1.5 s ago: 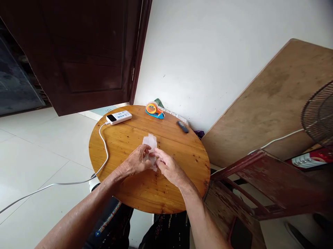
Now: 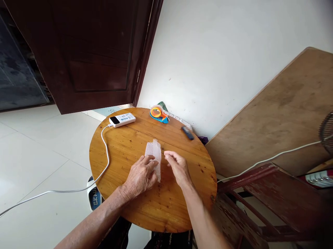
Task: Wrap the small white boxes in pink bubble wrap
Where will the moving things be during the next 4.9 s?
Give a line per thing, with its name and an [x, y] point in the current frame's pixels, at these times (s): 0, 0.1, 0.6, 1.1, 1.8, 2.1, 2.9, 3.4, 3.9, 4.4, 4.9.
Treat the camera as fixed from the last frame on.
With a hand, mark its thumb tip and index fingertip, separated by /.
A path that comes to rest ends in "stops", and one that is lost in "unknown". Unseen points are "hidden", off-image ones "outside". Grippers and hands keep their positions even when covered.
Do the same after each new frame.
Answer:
pink bubble wrap sheet: [153, 158] [154, 158] [154, 155] [157, 155] [156, 173] [154, 175] [156, 170] [156, 170] [155, 168] [151, 166] [154, 166]
left hand: [151, 172]/[159, 165] [151, 172]/[159, 166] [151, 173]/[161, 161] [151, 172]/[158, 164] [154, 170]/[153, 168] [146, 178]/[155, 169] [154, 177]/[156, 163] [154, 176]/[155, 163] [155, 174]/[155, 160] [154, 165]/[150, 156] [150, 163]/[153, 157]
right hand: [165, 156]/[162, 154] [165, 155]/[164, 153] [156, 152]/[158, 152] [158, 154]/[158, 151] [158, 174]/[156, 173] [158, 179]/[154, 173] [159, 160]/[157, 157] [163, 160]/[163, 158] [159, 157]/[158, 159] [158, 162]/[153, 163] [159, 158]/[154, 158]

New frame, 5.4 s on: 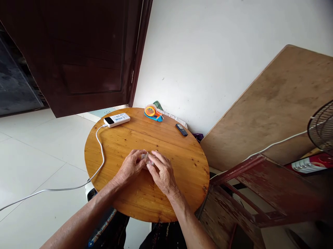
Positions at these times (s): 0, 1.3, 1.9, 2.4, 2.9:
right hand: [150, 163]/[146, 155] [153, 163]/[153, 153] [152, 157]/[147, 157] [160, 161]/[158, 160] [155, 164]/[153, 158]

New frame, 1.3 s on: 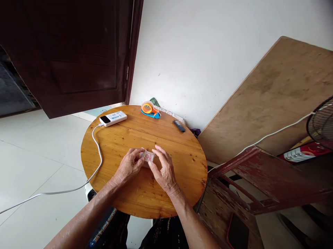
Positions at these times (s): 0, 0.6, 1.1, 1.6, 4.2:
right hand: [152, 160]/[152, 151] [151, 154]/[146, 155] [159, 158]/[157, 157] [154, 161]/[152, 156] unknown

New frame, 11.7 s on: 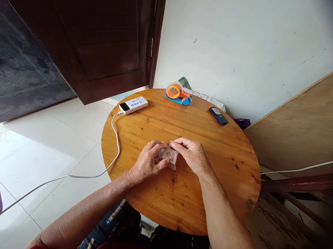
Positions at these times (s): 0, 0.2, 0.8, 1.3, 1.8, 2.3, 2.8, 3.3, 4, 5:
pink bubble wrap sheet: [168, 157] [168, 157] [167, 158] [168, 157] [165, 156] [167, 155] [168, 156] [168, 155] [168, 155] [175, 154]
left hand: [168, 158]/[169, 148] [169, 158]/[169, 148] [170, 157]/[170, 146] [171, 157]/[171, 151] [171, 158]/[169, 152] [163, 158]/[169, 150] [164, 160]/[167, 149] [167, 161]/[169, 152] [169, 161]/[169, 152] [173, 170]/[173, 156]
right hand: [172, 143]/[170, 148] [171, 147]/[168, 151] [174, 150]/[171, 155] [179, 149]/[173, 152] [175, 154]/[170, 160] [179, 152]/[176, 154] [173, 151]/[172, 148] [175, 149]/[173, 156] [176, 149]/[174, 153] [186, 136]/[185, 131]

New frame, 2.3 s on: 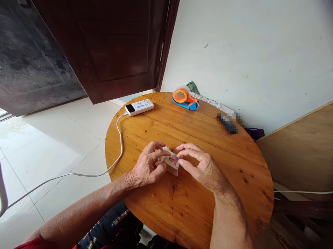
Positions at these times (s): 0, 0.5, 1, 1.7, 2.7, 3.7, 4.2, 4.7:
pink bubble wrap sheet: [170, 160] [171, 162] [171, 160] [171, 160] [178, 160] [176, 158] [179, 152] [178, 152]
left hand: [164, 163]/[171, 155] [165, 165]/[169, 154] [168, 166]/[171, 158] [171, 166]/[171, 157] [174, 176]/[175, 161] [162, 167]/[171, 144] [173, 168]/[171, 147] [171, 146]/[173, 142]
right hand: [181, 158]/[179, 160] [176, 156]/[174, 153] [178, 154]/[175, 162] [179, 155]/[176, 158] [191, 142]/[190, 137] [178, 147]/[178, 147] [190, 145]/[190, 142] [184, 144]/[182, 137]

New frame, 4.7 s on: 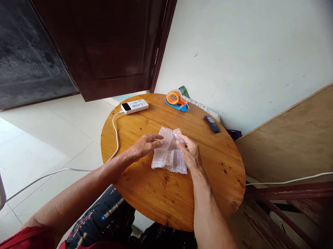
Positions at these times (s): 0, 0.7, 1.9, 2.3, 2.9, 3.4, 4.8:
pink bubble wrap sheet: [170, 150] [170, 151] [165, 163] [164, 166] [162, 163] [160, 156] [165, 161]
small white box with red logo: [169, 158] [169, 158] [169, 158] [164, 159] [203, 159] [206, 163] hidden
left hand: [165, 142]/[166, 139] [162, 143]/[162, 134] [157, 148]/[151, 157] [152, 158]/[154, 150] [170, 194]/[169, 158] [168, 183]/[169, 157] [174, 191]/[173, 166]
right hand: [176, 141]/[174, 135] [184, 139]/[182, 136] [169, 175]/[171, 185] [173, 165]/[172, 155] [201, 164]/[206, 155] [157, 160]/[152, 153] unknown

